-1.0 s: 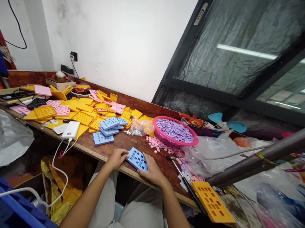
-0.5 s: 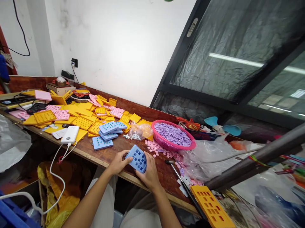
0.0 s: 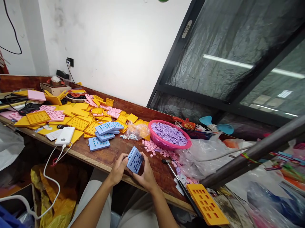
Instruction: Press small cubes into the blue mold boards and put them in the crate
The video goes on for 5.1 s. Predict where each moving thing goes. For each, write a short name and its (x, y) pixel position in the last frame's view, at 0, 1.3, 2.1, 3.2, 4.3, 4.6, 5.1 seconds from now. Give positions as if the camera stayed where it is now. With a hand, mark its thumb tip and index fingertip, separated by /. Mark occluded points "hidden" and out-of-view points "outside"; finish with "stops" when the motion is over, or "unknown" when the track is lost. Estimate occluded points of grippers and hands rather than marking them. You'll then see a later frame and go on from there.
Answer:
blue mold board with square holes: (135, 160) (135, 160) (136, 162) (136, 160) (134, 161) (135, 165) (139, 167)
left hand: (127, 158)/(130, 158) (131, 168)/(131, 159) (129, 165)/(134, 159) (137, 171)/(134, 147) (140, 170)/(137, 151) (134, 171)/(138, 161) (135, 170)/(137, 165)
right hand: (133, 171)/(142, 153) (133, 169)/(142, 154) (142, 168)/(143, 158) (131, 176)/(139, 149) (128, 173)/(139, 153) (143, 165)/(138, 155) (148, 164)/(143, 162)

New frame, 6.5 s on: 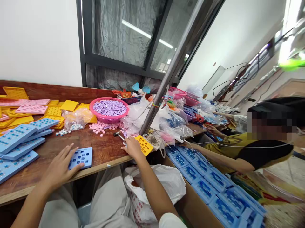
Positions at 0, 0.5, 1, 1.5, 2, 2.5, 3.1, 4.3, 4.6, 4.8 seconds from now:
small hammer with black grip: (124, 140) (124, 142) (104, 150) (109, 141) (108, 141) (114, 145) (108, 153) (96, 157) (100, 152) (93, 145)
left hand: (80, 163)/(76, 148) (85, 162)/(78, 146) (85, 160)/(81, 146) (85, 160)/(79, 146) (84, 159)/(78, 146) (82, 157)/(77, 145) (73, 154)/(77, 146) (72, 154)/(72, 154) (58, 152)/(62, 151) (76, 166)/(78, 161)
right hand: (122, 147)/(125, 143) (128, 144)/(129, 143) (110, 154)/(112, 155) (110, 146)/(114, 149) (111, 146)/(115, 149) (115, 151)/(117, 153) (112, 156)/(115, 159) (102, 160)/(103, 161) (101, 155)/(104, 157) (90, 151)/(96, 153)

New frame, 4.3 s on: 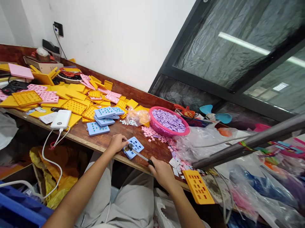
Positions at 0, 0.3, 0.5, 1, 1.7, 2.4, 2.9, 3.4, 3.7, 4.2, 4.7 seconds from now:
blue mold board with square holes: (133, 148) (132, 146) (132, 146) (132, 146) (132, 146) (139, 149) (142, 145) stops
small hammer with black grip: (145, 158) (149, 155) (147, 146) (144, 144) (151, 145) (171, 160) stops
small white and teal cube: hidden hidden hidden hidden hidden hidden hidden hidden (138, 127) (142, 131) (141, 140)
left hand: (128, 143)/(127, 142) (124, 136)/(125, 137) (133, 155)/(135, 152) (140, 165)/(140, 157) (138, 162)/(140, 160) (131, 156)/(137, 141) (130, 127)/(131, 124) (131, 125)/(131, 118) (129, 125)/(133, 118) (129, 128)/(131, 129) (134, 130)/(135, 129)
right hand: (150, 164)/(151, 166) (151, 160)/(153, 164) (146, 150)/(149, 156) (145, 149)/(146, 150) (154, 147)/(156, 150) (174, 165)/(176, 163) (141, 126)/(142, 122) (141, 125)/(140, 122) (139, 129)/(137, 126) (142, 132)/(140, 130) (140, 142)/(141, 140)

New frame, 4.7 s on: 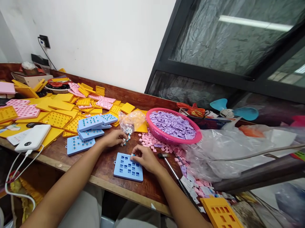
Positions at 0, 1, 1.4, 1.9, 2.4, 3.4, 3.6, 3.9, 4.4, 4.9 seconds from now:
small white and teal cube: (132, 155) (126, 156) hidden hidden hidden hidden hidden hidden hidden hidden
small white and teal cube: (124, 141) (121, 156) hidden hidden hidden hidden hidden hidden hidden hidden
left hand: (124, 142)/(127, 140) (125, 159)/(128, 157) (123, 156)/(126, 156) (122, 156)/(127, 156) (125, 168)/(126, 164) (123, 138)/(126, 140) (123, 149)/(125, 151) (124, 159)/(123, 160) (123, 155)/(123, 156) (124, 155)/(124, 156)
right hand: (132, 158)/(133, 155) (128, 158)/(127, 157) (126, 164)/(125, 165) (129, 151)/(127, 149) (120, 145)/(122, 145) (133, 159)/(130, 158) (132, 158)/(130, 158) (133, 156)/(131, 156) (130, 158)/(131, 157) (130, 159)/(130, 158)

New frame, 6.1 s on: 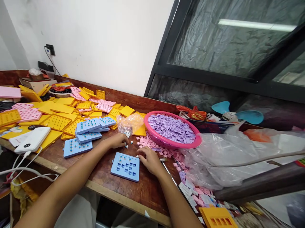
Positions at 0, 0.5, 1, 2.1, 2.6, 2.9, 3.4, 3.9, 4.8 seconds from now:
small white and teal cube: hidden (139, 152) (137, 161) (131, 156) (130, 156) hidden hidden hidden hidden
small white and teal cube: (127, 146) (126, 145) (124, 158) hidden hidden hidden hidden hidden hidden
left hand: (124, 144)/(128, 145) (127, 148)/(128, 145) (122, 160)/(127, 160) (120, 153)/(120, 154) (120, 151)/(121, 152) unknown
right hand: (140, 154)/(136, 152) (139, 153)/(138, 151) (135, 163)/(136, 161) (131, 156)/(131, 156) (132, 156)/(130, 157) (126, 163)/(128, 164) (135, 150)/(133, 147) (134, 145)/(133, 144) (134, 148)/(131, 145)

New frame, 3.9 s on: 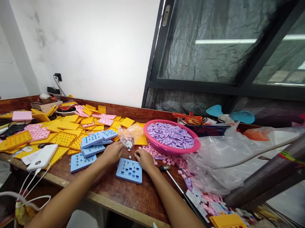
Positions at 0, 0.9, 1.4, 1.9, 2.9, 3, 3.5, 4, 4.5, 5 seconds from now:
small white and teal cube: hidden hidden (125, 147) (130, 152) (128, 155) (128, 156) (120, 164) hidden hidden hidden
left hand: (122, 151)/(125, 151) (123, 139)/(122, 134) (127, 148)/(128, 146) (127, 153)/(131, 153) (130, 155)/(130, 158) (129, 155)/(130, 157) (119, 165)/(123, 167) (119, 173)/(123, 174) (120, 181)/(124, 184) (122, 176)/(125, 176)
right hand: (136, 156)/(135, 156) (136, 159)/(133, 156) (137, 159)/(133, 158) (137, 168)/(134, 166) (137, 172)/(134, 169) (136, 172)/(135, 172) (137, 174)/(137, 169) (129, 158)/(128, 157) (128, 174)/(127, 173) (128, 173)/(129, 173)

